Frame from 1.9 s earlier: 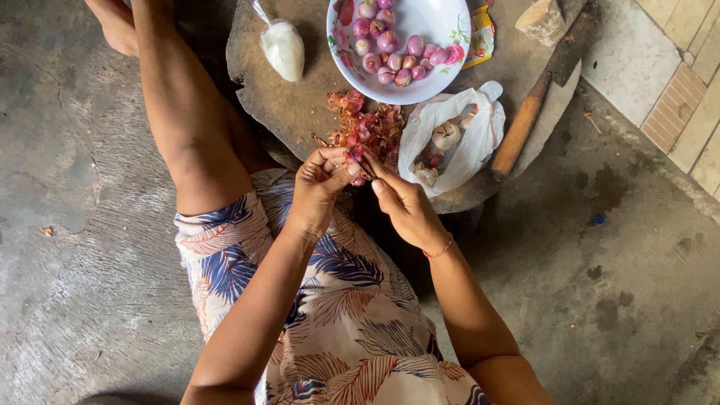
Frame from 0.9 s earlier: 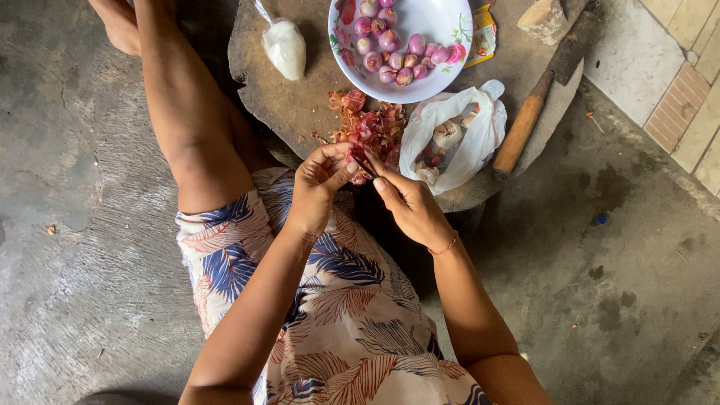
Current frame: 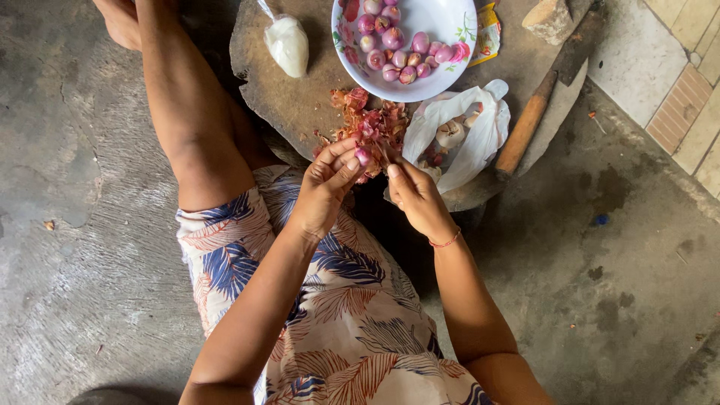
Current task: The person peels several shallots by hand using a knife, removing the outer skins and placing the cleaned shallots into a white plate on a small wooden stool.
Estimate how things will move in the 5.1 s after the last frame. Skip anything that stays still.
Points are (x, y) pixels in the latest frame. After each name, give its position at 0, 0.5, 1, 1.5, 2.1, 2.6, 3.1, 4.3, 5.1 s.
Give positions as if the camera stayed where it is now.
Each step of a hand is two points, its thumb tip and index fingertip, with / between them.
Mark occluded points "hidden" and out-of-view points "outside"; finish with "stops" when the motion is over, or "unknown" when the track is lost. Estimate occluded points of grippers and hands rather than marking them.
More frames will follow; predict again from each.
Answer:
purple shallot: (362, 156) (362, 153) (362, 153) (368, 154) (368, 156) (371, 152) (376, 150) (368, 151) (368, 151)
small dark-bladed paring knife: (388, 160) (373, 170) (375, 167) (391, 155) (399, 150) (385, 163) (405, 152) (379, 166) (384, 162)
left hand: (353, 164)/(355, 143) (353, 162)/(358, 146) (352, 160)/(356, 147) (357, 160)/(363, 147) (358, 163)/(360, 147) (370, 161)/(366, 145) (365, 157)/(370, 139) (364, 159)/(363, 144) (364, 161)/(364, 144)
right hand: (391, 169)/(380, 144) (376, 181)/(371, 148) (379, 180)/(372, 150) (395, 162)/(392, 138) (399, 160)/(393, 134) (392, 174)/(385, 145) (408, 159)/(399, 135) (383, 176)/(379, 140) (388, 172)/(380, 137)

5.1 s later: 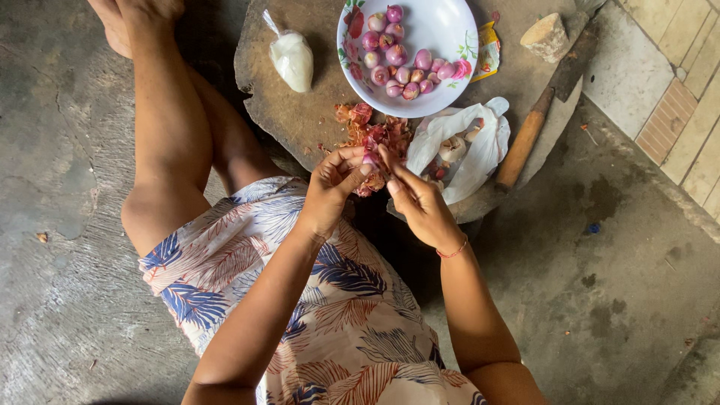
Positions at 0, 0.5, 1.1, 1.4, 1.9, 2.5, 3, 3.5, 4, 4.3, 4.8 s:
purple shallot: (370, 161) (369, 165) (371, 164) (370, 165) (361, 167) (365, 169) (364, 174) (370, 175) (369, 177) (366, 175) (363, 178)
small dark-bladed paring knife: (387, 173) (385, 174) (380, 178) (386, 174) (401, 164) (377, 173) (379, 177) (379, 170) (397, 156) (385, 163) (372, 184)
left hand: (366, 172)/(366, 155) (369, 174)/(367, 155) (369, 174)/(369, 156) (368, 173)/(368, 155) (362, 172)/(364, 157) (367, 177)/(364, 163) (367, 183)/(361, 171) (373, 184)/(368, 172) (361, 184)/(367, 175) (352, 175)/(368, 164) (354, 173)/(365, 181)
right hand: (390, 183)/(383, 149) (391, 182)/(383, 153) (387, 187)/(382, 156) (391, 182)/(382, 159) (401, 171)/(394, 146) (380, 184)/(376, 153) (378, 184)/(374, 154) (382, 179)/(379, 159) (401, 166)/(393, 149) (389, 178)/(383, 144) (376, 195)/(369, 156)

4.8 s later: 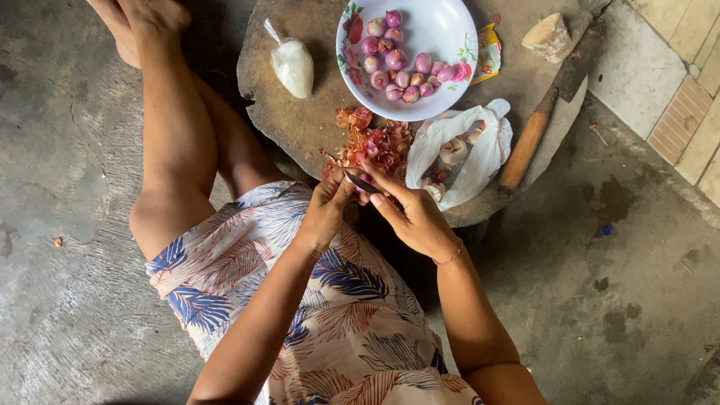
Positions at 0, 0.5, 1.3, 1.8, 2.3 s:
left hand: (352, 177)/(364, 185) (345, 170)/(369, 189) stops

